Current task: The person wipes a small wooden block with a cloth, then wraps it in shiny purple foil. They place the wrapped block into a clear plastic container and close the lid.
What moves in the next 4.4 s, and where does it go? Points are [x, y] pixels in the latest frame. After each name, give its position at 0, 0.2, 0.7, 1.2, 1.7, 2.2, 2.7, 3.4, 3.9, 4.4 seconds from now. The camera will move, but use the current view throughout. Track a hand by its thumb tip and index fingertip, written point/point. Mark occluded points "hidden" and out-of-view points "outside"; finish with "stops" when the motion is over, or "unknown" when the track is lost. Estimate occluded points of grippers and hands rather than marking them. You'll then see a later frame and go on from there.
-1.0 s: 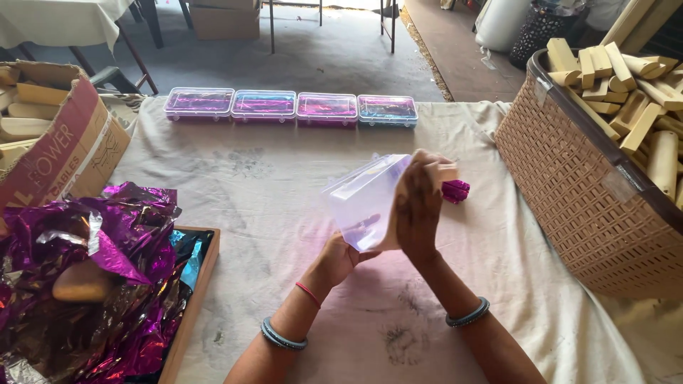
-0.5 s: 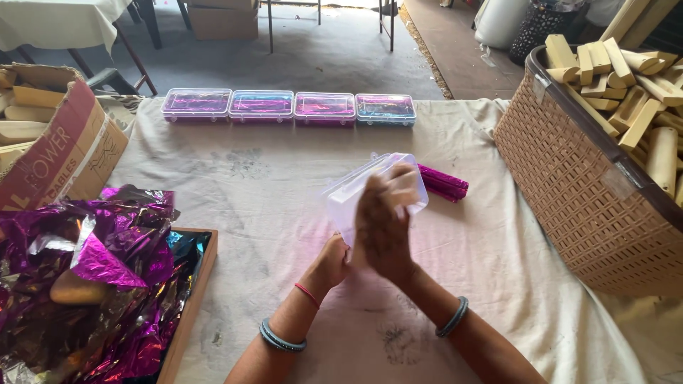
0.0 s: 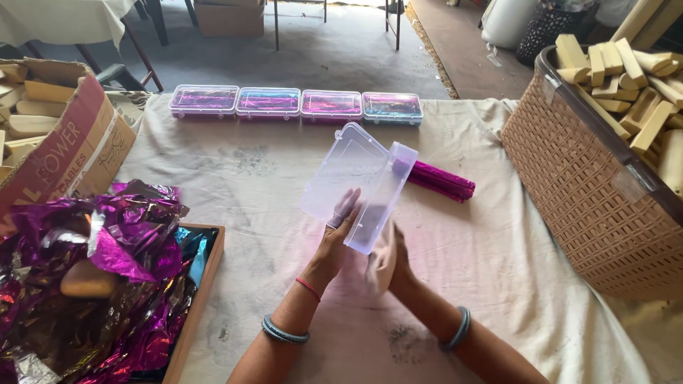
clear plastic hinged container: [363, 188] [358, 183] [366, 205] [370, 235] [369, 237] [375, 234] [379, 232] [367, 224] [367, 212] [334, 211]
pale pink cloth: [381, 259] [359, 266] [440, 211] [371, 214] [380, 216] [364, 213] [359, 213] [380, 215] [357, 228] [356, 230]
left hand: [354, 212]/[358, 191] [347, 216]/[349, 191] [336, 205]/[344, 196] [338, 207]/[358, 204] [340, 209]/[357, 197] [341, 212]/[361, 213] [336, 211]/[354, 216] [348, 209]/[351, 193] [331, 204]/[340, 186] [314, 199]/[307, 194]
right hand: [385, 219]/[379, 207] [376, 223]/[360, 223] [478, 177]/[460, 184] [357, 221]/[354, 197] [383, 203]/[389, 178] [353, 222]/[353, 190] [347, 229]/[342, 203] [381, 209]/[387, 188] [347, 237]/[345, 225] [359, 246]/[361, 209]

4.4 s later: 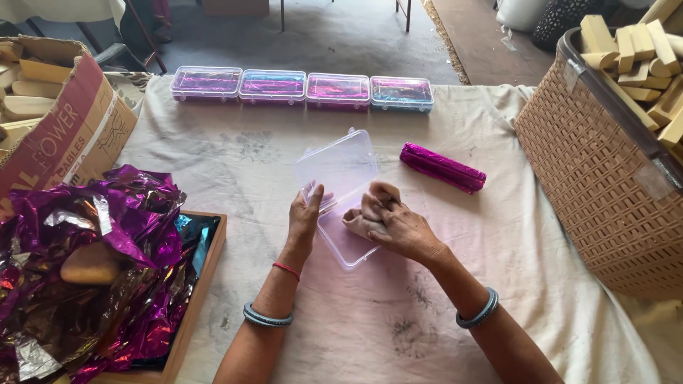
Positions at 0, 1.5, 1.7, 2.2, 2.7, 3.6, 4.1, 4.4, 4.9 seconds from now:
clear plastic hinged container: [341, 198] [386, 199] [385, 200] [337, 185] [342, 194] [349, 179] stops
pale pink cloth: [365, 218] [391, 196] [380, 209] [390, 242] [476, 236] stops
left hand: [322, 186]/[315, 180] [369, 205]/[375, 186] [366, 207]/[367, 187] [311, 183]/[311, 174] [312, 183]/[312, 177] [326, 199]/[309, 180] stops
right hand: [367, 234]/[369, 197] [381, 208]/[386, 199] [375, 224]/[381, 217] [386, 240]/[377, 231] [407, 240]/[398, 214] [447, 156]/[449, 150] [435, 173]/[440, 150] [443, 173]/[446, 159] [446, 177]/[447, 163]

